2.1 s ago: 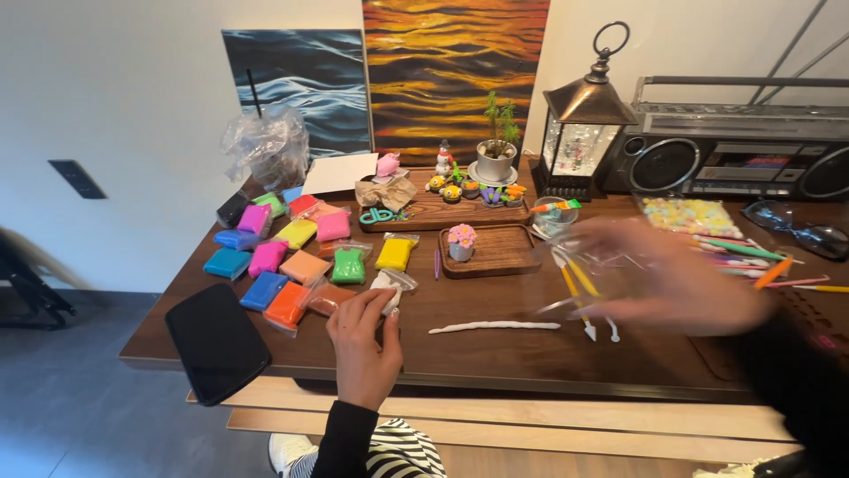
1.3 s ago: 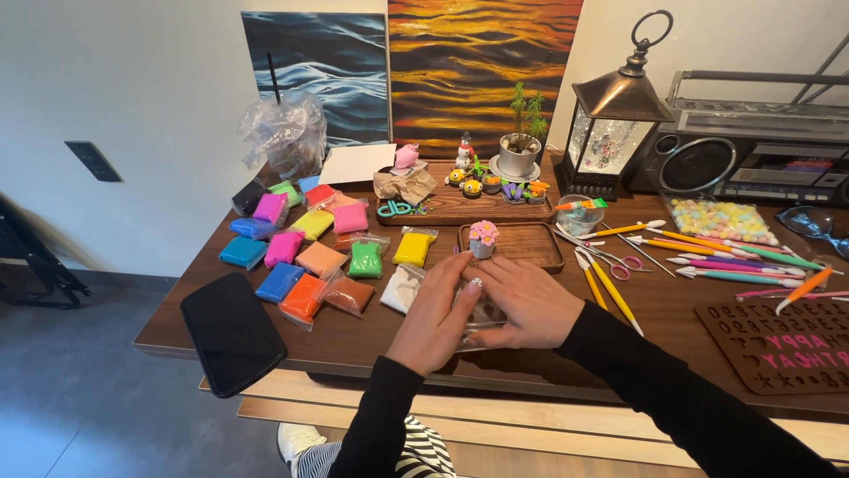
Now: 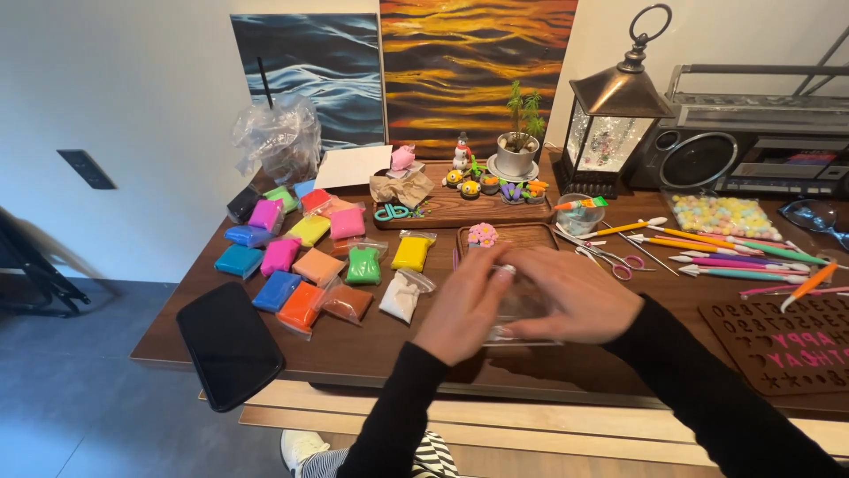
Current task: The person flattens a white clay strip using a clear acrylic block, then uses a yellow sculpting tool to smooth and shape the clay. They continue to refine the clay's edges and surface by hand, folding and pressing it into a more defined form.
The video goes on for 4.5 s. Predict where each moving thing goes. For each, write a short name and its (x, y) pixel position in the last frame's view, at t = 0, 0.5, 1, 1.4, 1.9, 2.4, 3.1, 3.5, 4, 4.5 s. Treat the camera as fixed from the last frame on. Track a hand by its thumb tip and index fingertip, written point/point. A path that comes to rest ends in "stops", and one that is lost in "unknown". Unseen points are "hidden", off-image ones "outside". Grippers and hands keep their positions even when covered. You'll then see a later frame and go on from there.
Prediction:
clear acrylic box: (521, 305) (540, 322) (541, 317) (566, 300) (605, 302) (614, 271) (584, 320) (592, 327) (596, 325) (606, 302)
left hand: (502, 270)/(506, 243) (525, 286)/(537, 261) (529, 284)/(535, 257) (554, 261)/(544, 238) (568, 246)/(562, 236) (496, 301)/(505, 286) (554, 285)/(555, 249) (613, 280)/(592, 252) (618, 280)/(589, 247) (547, 239)/(537, 212)
right hand: (499, 338)/(495, 272) (524, 348)/(525, 285) (521, 340)/(521, 285) (553, 323)/(535, 257) (591, 319)/(591, 257) (650, 233)/(593, 259) (578, 351)/(572, 280) (577, 359)/(581, 297) (573, 360)/(572, 293) (596, 311)/(576, 262)

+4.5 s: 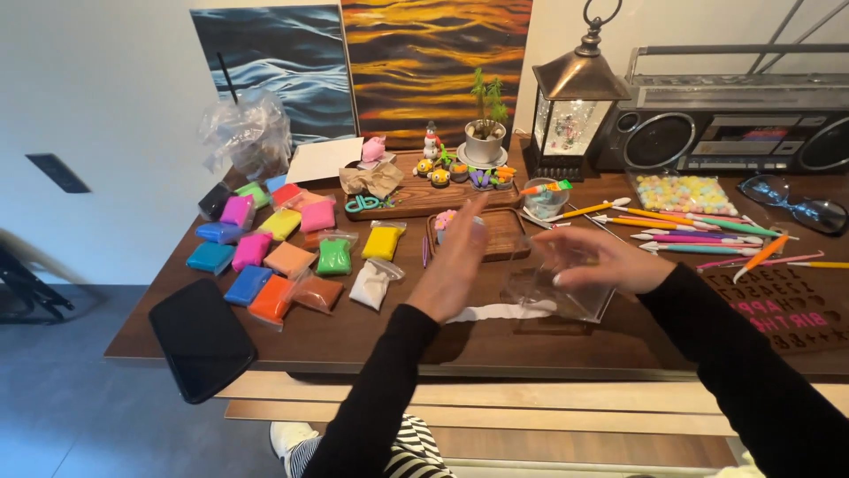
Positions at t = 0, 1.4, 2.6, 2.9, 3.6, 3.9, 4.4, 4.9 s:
clear acrylic box: (562, 283) (483, 298) (449, 303) (480, 278) (491, 319) (456, 320) (451, 325) (443, 294)
left hand: (487, 223)/(488, 199) (496, 215)/(494, 195) (464, 241)/(459, 209) (387, 218)/(414, 186) (423, 346)/(400, 306) (423, 351)/(410, 313) (414, 350)/(409, 312) (411, 351)/(399, 312)
right hand: (552, 292)/(534, 246) (471, 319)/(475, 271) (438, 330)/(445, 282) (477, 292)/(459, 234) (499, 338)/(482, 271) (457, 349)/(437, 283) (453, 359)/(434, 290) (439, 319)/(425, 258)

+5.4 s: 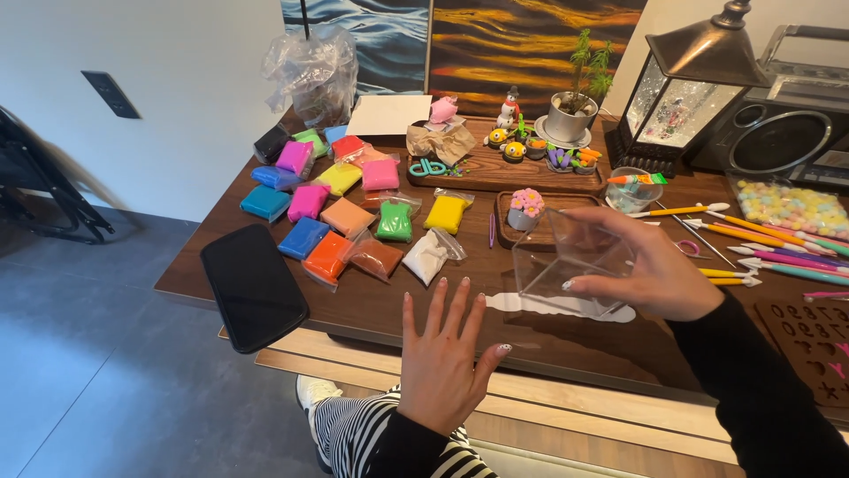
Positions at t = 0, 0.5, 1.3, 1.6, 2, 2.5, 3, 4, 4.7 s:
clear acrylic box: (570, 263) (511, 261) (623, 290) (627, 293) (629, 293) (660, 285) (664, 283) (675, 289) (532, 314)
left hand: (503, 345)/(482, 297) (478, 302)/(445, 246) (502, 332)/(507, 294) (503, 331)/(503, 290) (491, 331)/(503, 295) (491, 324)/(502, 277) (499, 329)/(505, 279) (506, 345)/(512, 302) (517, 367)/(496, 259)
right hand: (570, 288)/(562, 216) (504, 296)/(502, 219) (623, 314)/(627, 237) (626, 317)/(629, 241) (630, 314)/(633, 239) (658, 310)/(662, 233) (664, 306)/(667, 230) (670, 308)/(676, 232) (524, 356)/(511, 272)

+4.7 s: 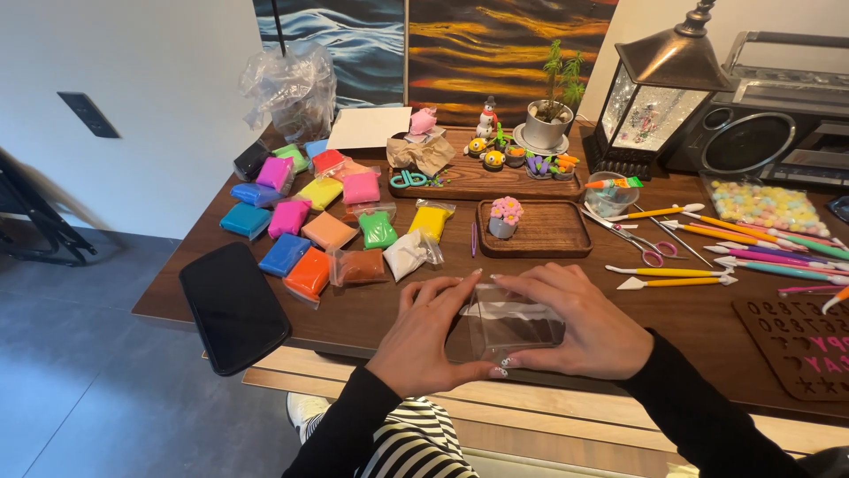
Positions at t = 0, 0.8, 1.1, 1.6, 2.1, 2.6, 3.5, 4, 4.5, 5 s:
clear acrylic box: (515, 323) (514, 323) (516, 319) (516, 323) (520, 325) (575, 328) (608, 324) (608, 327) (757, 207) outside
left hand: (502, 377)/(478, 269) (495, 374)/(473, 301) (496, 371)/(474, 295) (494, 368)/(481, 298) (503, 376)/(490, 299) (548, 377)/(530, 297) (584, 377)/(563, 297) (582, 375)/(564, 300) (537, 348)/(509, 276) (516, 354)/(487, 289)
right hand: (509, 366)/(493, 281) (507, 367)/(491, 282) (509, 362)/(493, 277) (510, 366)/(502, 285) (521, 371)/(509, 282) (566, 370)/(553, 285) (602, 371)/(589, 284) (601, 369)/(588, 283) (727, 244)/(746, 163) outside

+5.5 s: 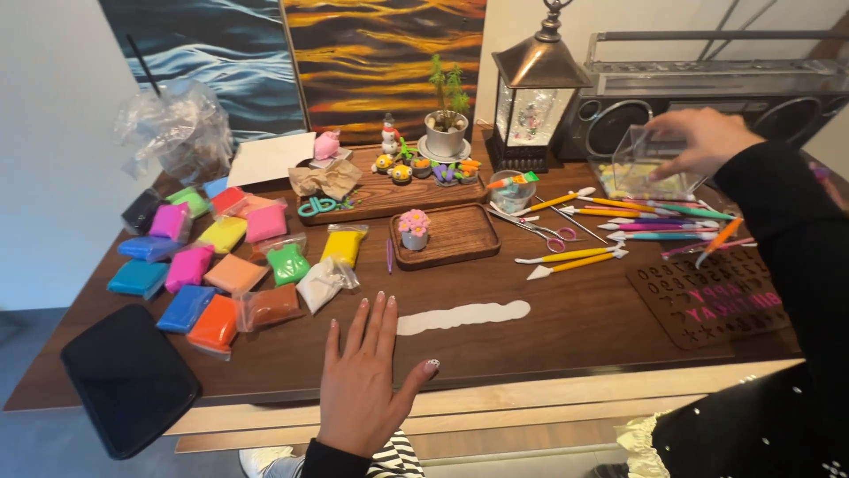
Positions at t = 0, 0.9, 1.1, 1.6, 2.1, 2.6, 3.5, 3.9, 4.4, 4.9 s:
clear acrylic box: (653, 167) (645, 183) stops
yellow sculpting tool with curved white tip: (573, 255) (573, 255) (573, 255) (561, 250) (436, 280) (443, 275) (430, 290) stops
left hand: (432, 363)/(398, 304) (424, 360)/(384, 300) (424, 360)/(376, 299) (420, 357)/(370, 298) (415, 315)/(417, 306) (388, 307)/(392, 316) (363, 315)/(364, 298) (364, 315)/(364, 299) (364, 316)/(364, 299) (363, 330)/(394, 321)
right hand: (652, 177)/(653, 124) (600, 266)/(591, 260) (600, 260)/(589, 250) (579, 260)/(575, 251) (475, 275)/(455, 273) (495, 293)/(459, 262) (421, 308)/(422, 299) (414, 304)/(419, 305) (415, 306)/(417, 307) (420, 305)/(424, 308)

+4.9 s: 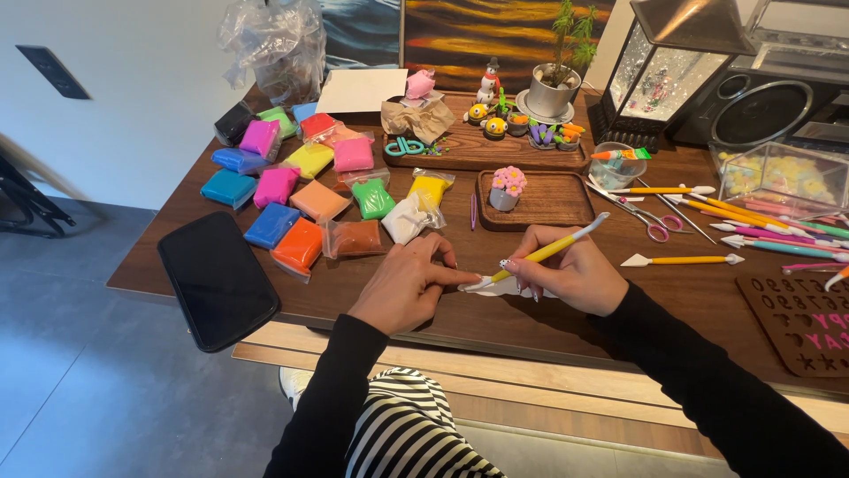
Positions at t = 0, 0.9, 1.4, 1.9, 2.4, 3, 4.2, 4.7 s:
yellow sculpting tool with curved white tip: (540, 254) (569, 259) (590, 261) (610, 264) (640, 267) (676, 272) (749, 248) (742, 230)
left hand: (440, 282)/(475, 280) (439, 283)/(471, 284) (441, 284)/(473, 283) (442, 283)/(474, 284) (442, 284)/(475, 284) (435, 284)/(478, 284) (458, 286)/(477, 266) (579, 322)/(572, 307)
right hand: (508, 268)/(511, 272) (537, 272)/(541, 276) (556, 274)/(560, 278) (577, 276)/(579, 279) (602, 278)/(606, 282) (637, 280)/(645, 291) (703, 256)/(699, 254) (703, 252)/(688, 247)

